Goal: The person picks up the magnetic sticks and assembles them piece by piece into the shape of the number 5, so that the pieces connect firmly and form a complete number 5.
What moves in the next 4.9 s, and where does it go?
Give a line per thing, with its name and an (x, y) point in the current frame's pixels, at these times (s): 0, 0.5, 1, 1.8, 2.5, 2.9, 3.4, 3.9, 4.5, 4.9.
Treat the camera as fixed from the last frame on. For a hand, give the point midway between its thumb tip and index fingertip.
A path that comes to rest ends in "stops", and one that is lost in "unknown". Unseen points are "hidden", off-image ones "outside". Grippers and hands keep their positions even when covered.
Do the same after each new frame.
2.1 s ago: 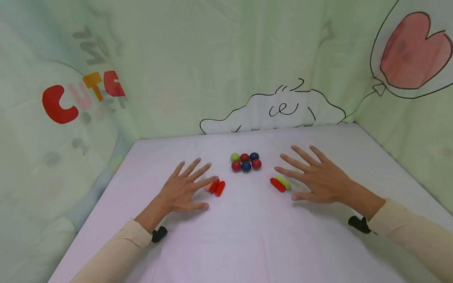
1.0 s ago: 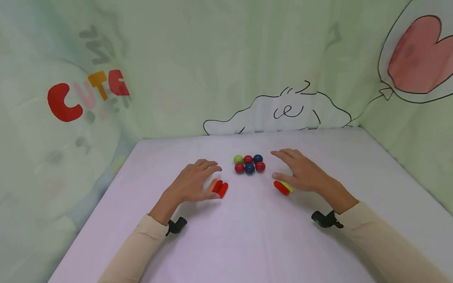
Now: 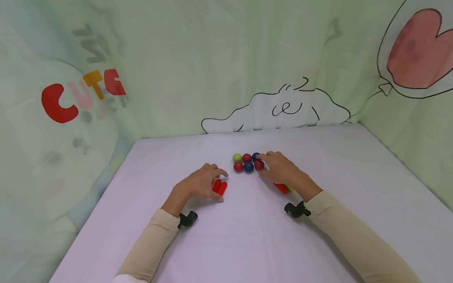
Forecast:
red magnetic stick: (222, 189) (222, 188) (222, 187) (222, 187) (224, 183) (229, 181) (233, 178) (239, 180) (245, 182) (246, 183)
red magnetic ball: (259, 165) (259, 166) (257, 167) (255, 175) (253, 181) (255, 185) stops
left hand: (236, 188) (235, 191) (235, 190) (235, 189) (238, 184) (242, 182) (247, 179) (251, 183) (255, 184) (257, 186)
right hand: (269, 165) (268, 166) (266, 168) (264, 176) (262, 182) (263, 186) (263, 186) (265, 183) stops

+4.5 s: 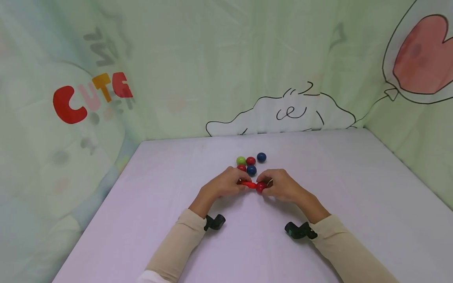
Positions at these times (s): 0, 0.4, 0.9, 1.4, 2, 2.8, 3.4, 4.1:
left hand: (259, 187) (260, 189) (260, 191) (261, 186) (254, 167) (254, 171) (254, 173) (252, 177)

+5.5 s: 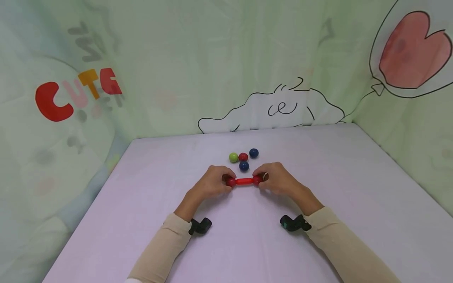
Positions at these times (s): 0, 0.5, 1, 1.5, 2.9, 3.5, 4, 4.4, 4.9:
red magnetic stick: (212, 188) (212, 188) (212, 188) (212, 188) (219, 184) (228, 190) (228, 194) (227, 194) (230, 192)
left hand: (245, 183) (245, 182) (239, 177) (227, 175) (231, 186) (238, 187) (239, 183) (244, 180) (245, 179)

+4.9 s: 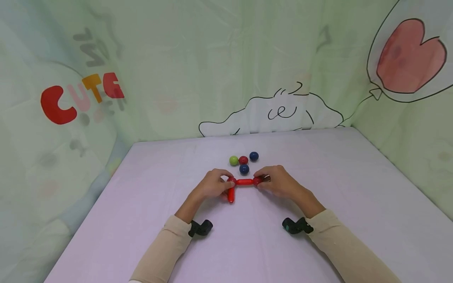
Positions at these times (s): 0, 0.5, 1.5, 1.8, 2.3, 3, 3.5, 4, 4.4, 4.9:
blue magnetic ball: (254, 156) (254, 156) (254, 156) (257, 159) (258, 159) (260, 158) (256, 165) (245, 181) (238, 195) (233, 205)
right hand: (266, 181) (266, 177) (263, 158) (265, 160) (265, 159) (268, 159) (266, 166) (254, 183) (247, 197) (242, 207)

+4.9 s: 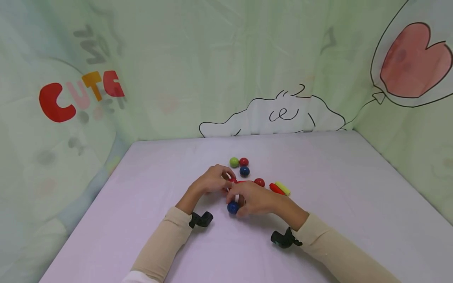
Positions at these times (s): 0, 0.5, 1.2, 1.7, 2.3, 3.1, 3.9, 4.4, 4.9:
right hand: (242, 210) (242, 209) (242, 208) (242, 207) (242, 206) (253, 199) (273, 177) (282, 182) (282, 192)

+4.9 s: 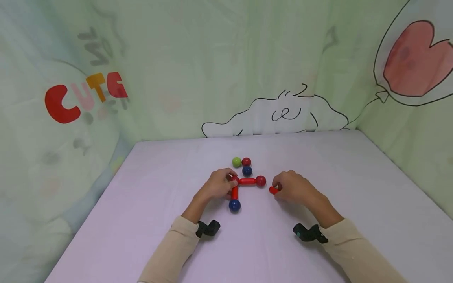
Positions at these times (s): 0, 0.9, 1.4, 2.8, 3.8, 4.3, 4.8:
red magnetic stick: (276, 189) (258, 189) (249, 196) (250, 206) stops
right hand: (285, 192) (265, 191) (257, 199) (258, 201) (256, 174) stops

